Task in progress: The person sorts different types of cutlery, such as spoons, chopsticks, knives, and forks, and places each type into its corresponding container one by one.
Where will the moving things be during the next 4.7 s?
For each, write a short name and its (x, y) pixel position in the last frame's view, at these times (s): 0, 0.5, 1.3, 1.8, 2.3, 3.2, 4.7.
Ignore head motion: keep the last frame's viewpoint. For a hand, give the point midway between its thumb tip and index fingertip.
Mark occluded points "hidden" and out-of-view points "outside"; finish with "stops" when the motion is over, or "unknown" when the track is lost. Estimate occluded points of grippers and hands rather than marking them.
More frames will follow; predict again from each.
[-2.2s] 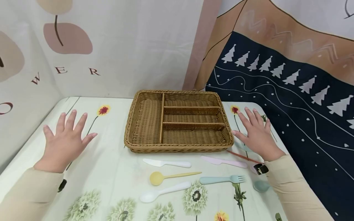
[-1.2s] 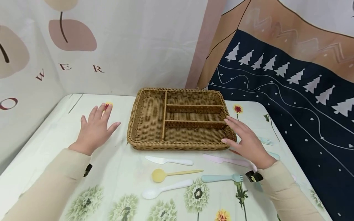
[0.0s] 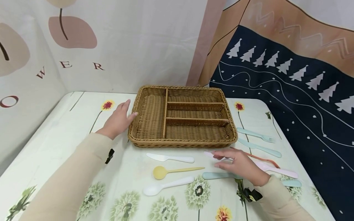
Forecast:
light blue plastic fork: (225, 176) (225, 176) (224, 175) (223, 175) (221, 166) (210, 135) (192, 128)
right hand: (209, 160) (211, 170) (216, 177) (216, 176) (216, 167) (203, 137) (186, 130)

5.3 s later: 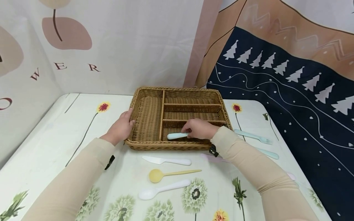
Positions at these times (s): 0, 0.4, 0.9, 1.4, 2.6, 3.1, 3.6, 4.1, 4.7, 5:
right hand: (180, 136) (181, 137) (182, 135) (183, 125) (220, 113) (232, 114) (238, 119) (240, 123) (243, 129) (243, 131)

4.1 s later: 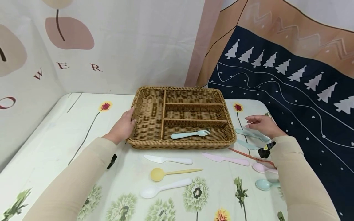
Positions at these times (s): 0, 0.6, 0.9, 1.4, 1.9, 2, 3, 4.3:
light blue plastic fork: (254, 135) (254, 135) (254, 135) (251, 134) (251, 134) (251, 131) (240, 114) (212, 118)
right hand: (241, 123) (244, 129) (244, 131) (245, 135) (245, 135) (245, 132) (234, 115) (205, 119)

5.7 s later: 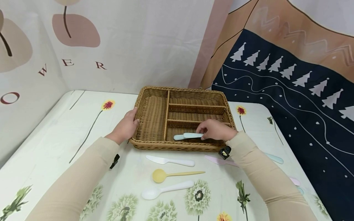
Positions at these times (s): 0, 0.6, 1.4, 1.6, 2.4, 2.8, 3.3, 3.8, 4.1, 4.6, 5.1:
right hand: (194, 138) (194, 141) (200, 131) (204, 128) (222, 127) (231, 130) (239, 138) (240, 147) (243, 152) (245, 158) (248, 162)

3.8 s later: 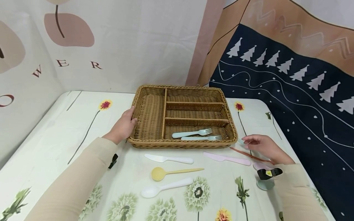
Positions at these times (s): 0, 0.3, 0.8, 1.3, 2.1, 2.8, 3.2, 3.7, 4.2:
orange plastic fork: (253, 157) (253, 157) (253, 157) (252, 156) (252, 156) (255, 151) (259, 151) (262, 145) (252, 136)
right hand: (239, 143) (241, 148) (244, 154) (246, 158) (247, 158) (251, 152) (255, 151) (256, 144) (243, 133)

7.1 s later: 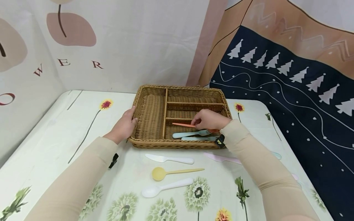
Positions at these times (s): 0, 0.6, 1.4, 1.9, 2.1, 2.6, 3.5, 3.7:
orange plastic fork: (196, 126) (193, 130) (194, 137) stops
right hand: (189, 127) (186, 130) (185, 133) (185, 132) (186, 130) (190, 128) (186, 149) (182, 156)

